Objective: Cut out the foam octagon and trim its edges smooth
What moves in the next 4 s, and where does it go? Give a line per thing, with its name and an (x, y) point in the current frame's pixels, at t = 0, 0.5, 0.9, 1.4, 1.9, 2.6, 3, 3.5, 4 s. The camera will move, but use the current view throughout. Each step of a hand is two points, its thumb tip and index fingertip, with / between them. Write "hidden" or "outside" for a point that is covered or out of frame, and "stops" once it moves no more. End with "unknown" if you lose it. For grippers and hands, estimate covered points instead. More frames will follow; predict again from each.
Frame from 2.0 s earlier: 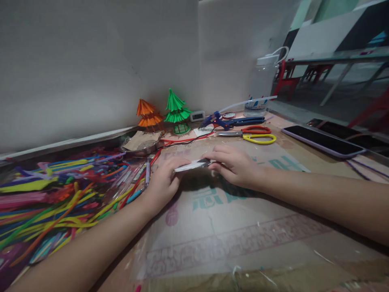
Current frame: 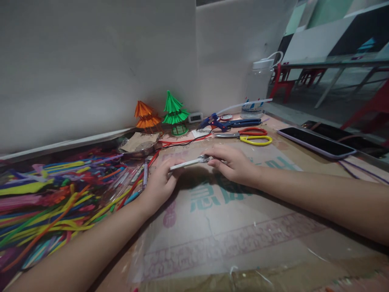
small metal snips: (205, 158) (204, 163) (205, 159) (204, 166) (213, 153) (212, 158) (206, 157) (205, 161) (204, 162)
left hand: (181, 168)/(186, 165) (180, 169)/(186, 166) (180, 168)/(185, 165) (181, 172)/(189, 168) (184, 165)/(185, 160) (179, 169)/(178, 166) (178, 168)/(184, 164) stops
right hand: (207, 162)/(201, 158) (207, 164)/(200, 162) (208, 161)/(201, 158) (206, 169)/(198, 166) (206, 159)/(204, 156) (208, 162)/(206, 158) (207, 161)/(202, 158) (206, 164)/(202, 162) (206, 164)/(202, 163)

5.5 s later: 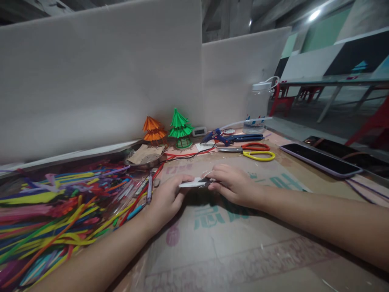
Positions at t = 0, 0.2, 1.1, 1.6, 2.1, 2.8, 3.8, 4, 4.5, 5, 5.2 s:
small metal snips: (208, 182) (209, 182) (205, 185) (205, 186) (213, 169) (207, 180) (216, 174) (214, 175) (215, 179) (216, 174) (216, 177)
left hand: (187, 187)/(194, 182) (186, 188)/(193, 182) (188, 190)/(196, 184) (187, 190)/(196, 184) (186, 182)/(191, 177) (186, 186)/(192, 181) (187, 185)/(191, 179) (187, 187)/(190, 180) (184, 187)/(190, 180) (186, 184)/(186, 181) (188, 187)/(193, 183)
right hand: (209, 186)/(203, 181) (209, 187)/(203, 181) (208, 190)/(203, 185) (209, 188)/(203, 185) (211, 173)/(207, 169) (209, 184)/(203, 179) (214, 178)/(213, 178) (218, 180)/(212, 180) stops

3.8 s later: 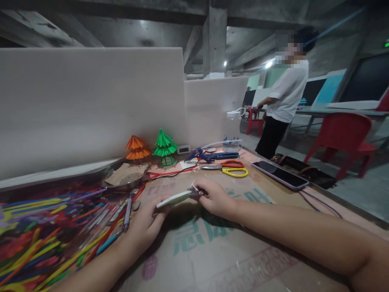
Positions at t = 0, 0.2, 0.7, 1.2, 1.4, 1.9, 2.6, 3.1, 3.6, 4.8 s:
small metal snips: (196, 191) (195, 193) (195, 197) (196, 192) (197, 195) (192, 194) (187, 197) (190, 194) (197, 190) (190, 198)
right hand: (195, 196)/(193, 196) (198, 198)/(192, 198) (196, 200)/(191, 199) (195, 198)/(191, 196) (198, 198)/(191, 197) (190, 200)/(185, 192) (189, 202)/(184, 196) (190, 195)/(186, 194) (196, 196)/(191, 195) (190, 202)/(185, 199)

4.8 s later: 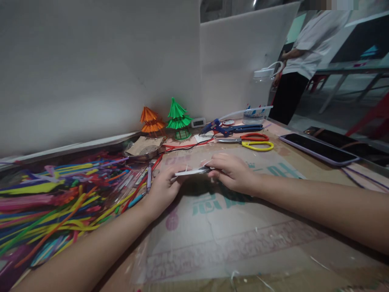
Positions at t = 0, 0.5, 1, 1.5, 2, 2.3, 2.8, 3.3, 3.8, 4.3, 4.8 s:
small metal snips: (208, 169) (206, 170) (209, 167) (205, 174) (206, 172) (213, 156) (213, 164) (210, 162) (209, 163) (209, 163) (208, 168)
right hand: (208, 173)/(202, 169) (208, 172)/(202, 170) (208, 172)/(202, 167) (206, 178)/(199, 171) (207, 175)/(202, 171) (210, 162)/(205, 155) (211, 171)/(206, 164) (209, 168)/(204, 162) (209, 168)/(204, 163) (209, 167)/(205, 164) (208, 173)/(201, 166)

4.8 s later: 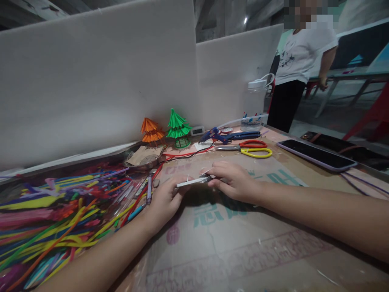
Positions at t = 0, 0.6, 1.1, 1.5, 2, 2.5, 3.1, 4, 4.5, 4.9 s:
small metal snips: (208, 177) (208, 182) (206, 181) (208, 179) (206, 185) (210, 162) (209, 171) (208, 171) (208, 176) (208, 176)
left hand: (186, 186)/(192, 182) (187, 188)/(193, 183) (187, 188)/(195, 182) (186, 187)/(193, 181) (186, 190)/(195, 184) (186, 179)/(188, 174) (183, 181)/(188, 177) (183, 182)/(187, 178) (184, 184)/(189, 180) (185, 185)/(190, 180)
right hand: (208, 183)/(201, 175) (207, 187)/(200, 180) (207, 185)/(202, 183) (207, 185)/(201, 178) (207, 189)/(200, 184) (209, 167)/(205, 167) (210, 173)/(204, 171) (210, 173)/(205, 172) (209, 178)/(204, 177) (209, 176)/(205, 178)

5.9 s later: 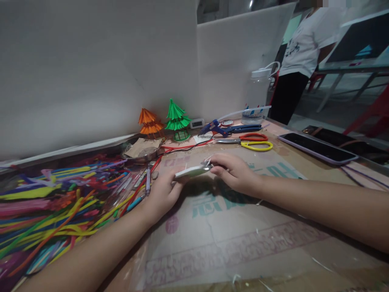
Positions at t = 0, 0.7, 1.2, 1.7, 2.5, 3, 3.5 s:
small metal snips: (208, 165) (209, 163) (210, 166) (209, 169) (208, 169) (206, 172) (205, 173)
right hand: (209, 168)/(205, 169) (208, 167)/(202, 160) (208, 172)/(202, 163) (208, 174)/(200, 166) (208, 174)/(200, 167) (209, 175)/(200, 170) (208, 179)/(198, 172)

